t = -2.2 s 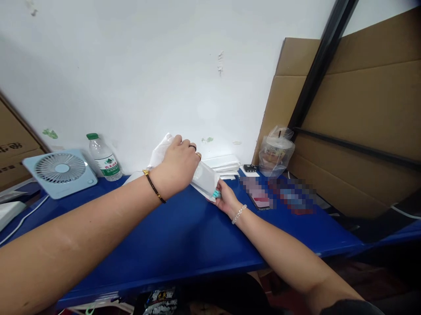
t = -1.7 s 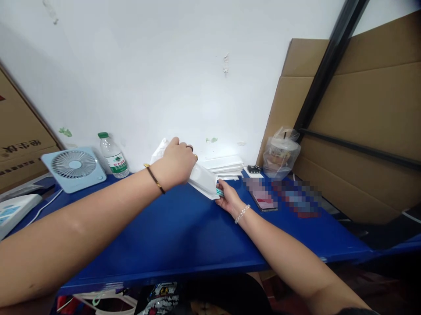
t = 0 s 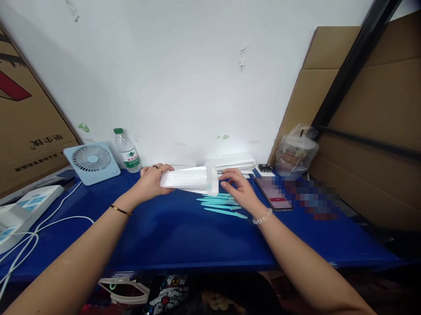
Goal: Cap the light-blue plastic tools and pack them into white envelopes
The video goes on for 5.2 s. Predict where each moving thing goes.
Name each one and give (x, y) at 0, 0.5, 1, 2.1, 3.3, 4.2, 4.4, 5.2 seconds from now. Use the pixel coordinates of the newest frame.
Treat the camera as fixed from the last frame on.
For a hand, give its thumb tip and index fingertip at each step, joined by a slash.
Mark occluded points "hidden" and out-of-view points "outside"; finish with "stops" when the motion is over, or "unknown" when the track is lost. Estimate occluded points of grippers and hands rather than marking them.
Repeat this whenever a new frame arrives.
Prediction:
white padded envelope: (189, 180) (200, 185) (165, 193) (152, 196) stops
left hand: (173, 188)/(173, 173) (182, 193)/(182, 182) (155, 203)/(156, 176) (225, 207)/(225, 187) unknown
right hand: (223, 182)/(219, 180) (226, 189)/(223, 191) (235, 197)/(232, 191) (323, 196)/(318, 185) (336, 202)/(332, 188) (321, 198)/(315, 184) (316, 197)/(309, 183) (325, 198)/(319, 185)

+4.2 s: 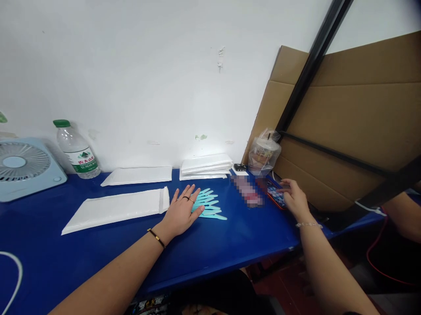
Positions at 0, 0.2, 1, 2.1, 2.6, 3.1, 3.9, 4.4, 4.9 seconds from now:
right hand: (285, 193)/(281, 182) (282, 193)/(276, 181) (288, 193)/(284, 182) (286, 194)/(282, 183) (277, 194)/(270, 181) (279, 191)/(274, 177) (293, 194)/(289, 183) (288, 195)/(283, 184) (276, 190)/(269, 178)

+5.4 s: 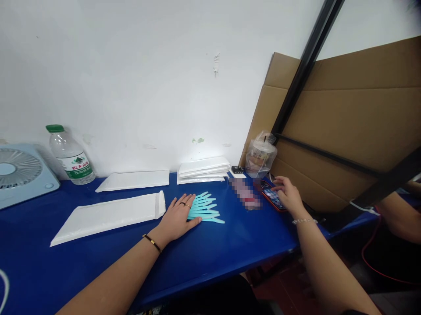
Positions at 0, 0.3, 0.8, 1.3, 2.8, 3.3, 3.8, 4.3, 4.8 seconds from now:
right hand: (280, 192)/(274, 179) (283, 184)/(279, 172) (281, 185)/(277, 172) (273, 183)/(267, 172) (285, 192)/(279, 180) (284, 193)/(278, 180) (280, 186)/(273, 174) (283, 187)/(277, 175) (284, 191)/(277, 178)

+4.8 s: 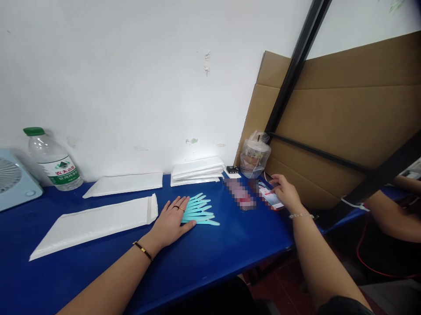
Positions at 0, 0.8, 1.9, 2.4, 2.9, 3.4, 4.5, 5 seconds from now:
bunch of light-blue plastic tools: (198, 210) (198, 210) (198, 210) (198, 210) (197, 211) (188, 216) (184, 220) (184, 220)
right hand: (278, 190)/(271, 177) (280, 190)/(273, 178) (281, 187)/(273, 176) (275, 192)/(267, 180) (241, 189)/(234, 186) (196, 203)/(196, 206) (200, 195)/(202, 195) (200, 196)/(200, 196)

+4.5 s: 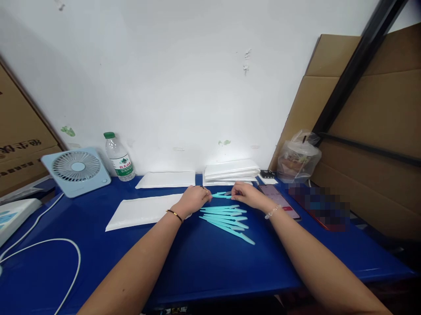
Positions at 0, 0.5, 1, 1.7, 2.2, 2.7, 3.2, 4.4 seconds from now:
left hand: (210, 195)/(207, 202) (211, 198)/(214, 196) (216, 207)/(214, 208) (217, 207)/(216, 206) (214, 204)/(211, 207) (213, 205)/(212, 201) (213, 206)/(210, 205) (217, 225)/(214, 221)
right hand: (233, 197)/(235, 198) (233, 198)/(232, 198) (234, 207)/(235, 206) (240, 210)/(241, 210) (240, 208)/(243, 208) (238, 205)/(240, 204) (237, 205)/(240, 205) (236, 227)/(240, 224)

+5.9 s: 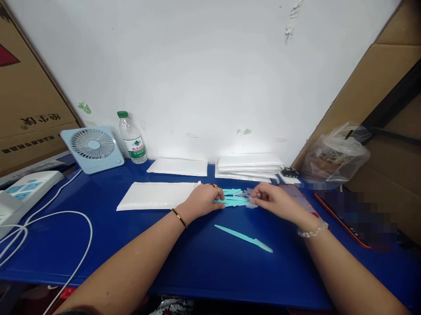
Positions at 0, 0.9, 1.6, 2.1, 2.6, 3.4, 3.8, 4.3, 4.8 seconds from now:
light-blue plastic tool: (245, 238) (236, 213) (237, 215) (237, 215) (236, 216) (236, 218) (237, 217) (231, 195) (232, 191)
clear plastic cap: (265, 248) (255, 219) (249, 212) (249, 212) (249, 212) (249, 212) (248, 211) (247, 196) (248, 193)
left hand: (224, 206)/(221, 201) (224, 214)/(219, 214) (225, 216)/(223, 215) (225, 216)/(223, 215) (225, 216)/(223, 214) (224, 217)/(222, 215) (226, 216)/(223, 211) (217, 199)/(215, 202) (215, 193)/(213, 196)
right hand: (252, 200)/(254, 199) (253, 224)/(259, 222) (359, 192)/(354, 193) (338, 194)/(348, 192) (326, 206)/(349, 200) (324, 200)/(344, 190) (259, 212)/(257, 210) (254, 209)/(253, 211) (254, 188)/(252, 192)

